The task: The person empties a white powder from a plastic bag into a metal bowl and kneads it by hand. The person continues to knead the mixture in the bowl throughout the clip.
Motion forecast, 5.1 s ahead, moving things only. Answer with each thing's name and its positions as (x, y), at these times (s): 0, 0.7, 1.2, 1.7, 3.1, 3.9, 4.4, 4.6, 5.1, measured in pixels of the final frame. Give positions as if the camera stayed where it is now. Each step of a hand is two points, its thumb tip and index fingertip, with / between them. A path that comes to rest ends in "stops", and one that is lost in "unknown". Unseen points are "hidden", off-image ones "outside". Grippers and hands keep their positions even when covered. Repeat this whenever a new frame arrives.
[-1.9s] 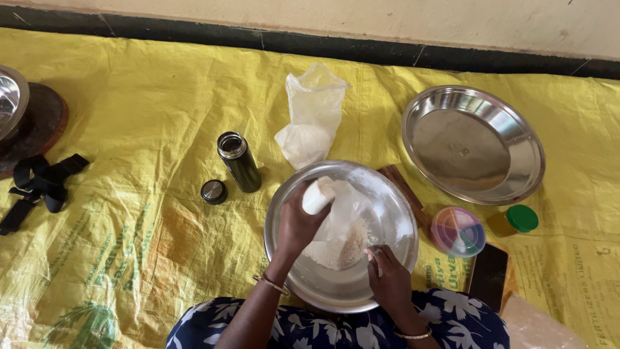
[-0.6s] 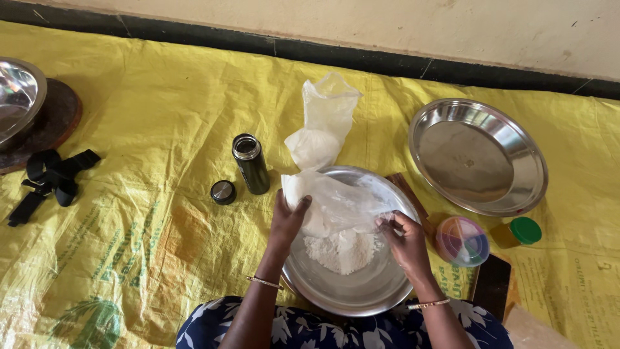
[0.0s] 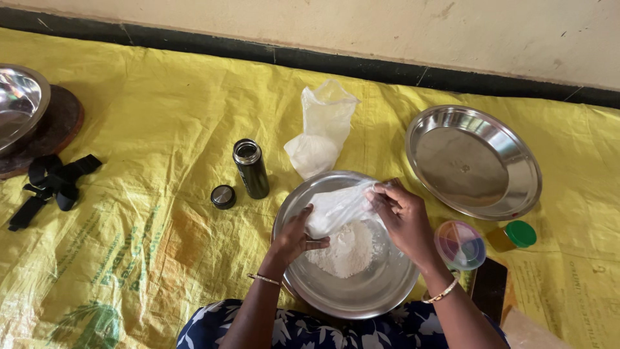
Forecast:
small clear bag of white powder: (335, 209) (377, 194) (381, 191) (381, 189) (400, 149) (386, 144) (380, 151) stops
large translucent carrier bag: (324, 122) (324, 122) (324, 122) (324, 122) (324, 122) (324, 122) (324, 122) (315, 135) (318, 151)
left hand: (308, 207)/(314, 210) (325, 211)/(331, 211) (323, 213)/(330, 212) (321, 215)/(328, 212) (322, 211)/(329, 211) (324, 208)/(331, 208) (326, 213)/(331, 212) (320, 205)/(324, 201) (307, 196)/(311, 192)
right hand: (370, 202)/(367, 192) (405, 166)/(402, 160) (415, 161)/(412, 154) (421, 162)/(412, 153) (440, 99)/(433, 97) (411, 134)/(403, 130) (334, 128)/(330, 100) (330, 146)/(326, 145) (325, 157)/(321, 155)

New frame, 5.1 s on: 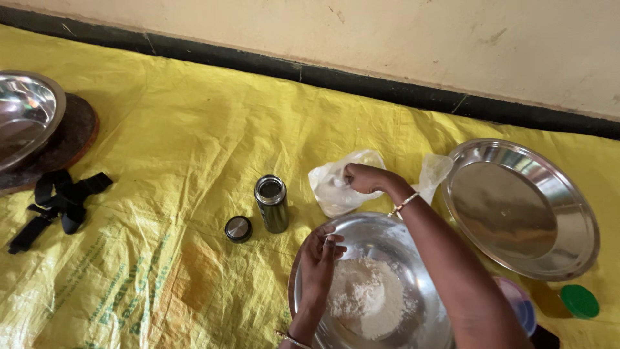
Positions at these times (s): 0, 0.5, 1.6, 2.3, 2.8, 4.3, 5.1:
knotted bag of flour: (334, 191) (332, 188) (371, 169) (404, 301) (403, 290) (408, 302) (405, 330)
large translucent carrier bag: (344, 181) (354, 188) (347, 174) (374, 182) stops
left hand: (331, 236)/(335, 231) (336, 236)/(338, 231) (331, 236)/(335, 231) (351, 270)/(373, 259) (380, 289)/(371, 249) (386, 288)/(370, 253) (389, 292)/(385, 275)
right hand: (349, 186)/(344, 182) (341, 185)/(342, 180) (381, 162)/(393, 158) (415, 289)/(422, 268) (425, 288)/(424, 277) (421, 280)/(425, 266) (421, 272)/(415, 260)

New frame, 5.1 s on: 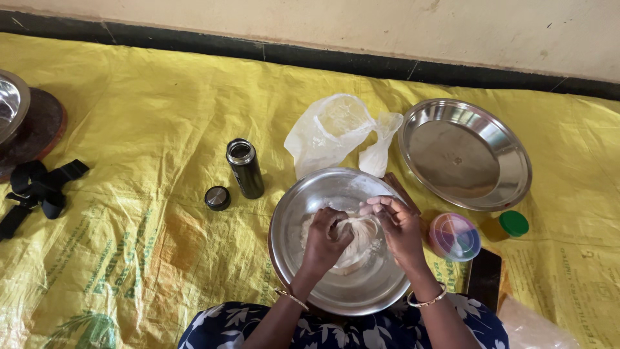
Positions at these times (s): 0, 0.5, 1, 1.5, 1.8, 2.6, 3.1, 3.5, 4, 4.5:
knotted bag of flour: (356, 242) (352, 243) (352, 249) (349, 252) (349, 253) (351, 251) (350, 252) (356, 250) (358, 265) (356, 269)
left hand: (351, 231)/(346, 217) (346, 229)/(343, 215) (348, 233)/(346, 218) (349, 231)/(348, 216) (350, 228)/(348, 216) (352, 230)/(349, 216) (355, 232)/(352, 219) (353, 230)/(352, 221) (361, 245)/(359, 239) (354, 252)/(351, 241)
right hand: (374, 208)/(369, 201) (361, 225)/(358, 218) (357, 233)/(354, 220) (355, 235)/(355, 216) (357, 235)/(356, 216) (360, 237)/(360, 220) (359, 237)/(359, 220) (368, 235)/(366, 226) (366, 250)/(365, 232) (362, 260)/(361, 243)

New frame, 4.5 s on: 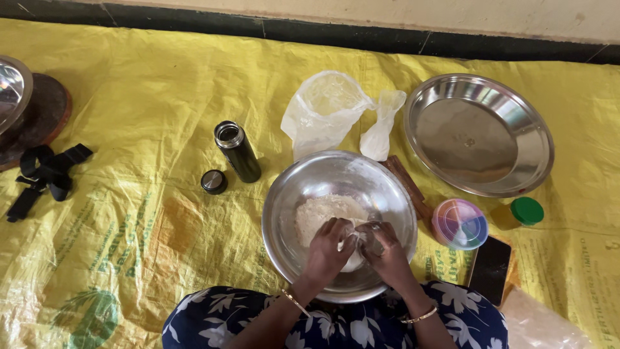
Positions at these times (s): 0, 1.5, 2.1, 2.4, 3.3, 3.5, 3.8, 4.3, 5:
left hand: (351, 238)/(348, 227) (351, 241)/(347, 240) (350, 237)/(348, 229) (353, 240)/(348, 232) (354, 244)/(350, 236) (355, 247)/(351, 238) (353, 239)/(348, 231) (355, 245)/(351, 236) (353, 242)/(349, 238)

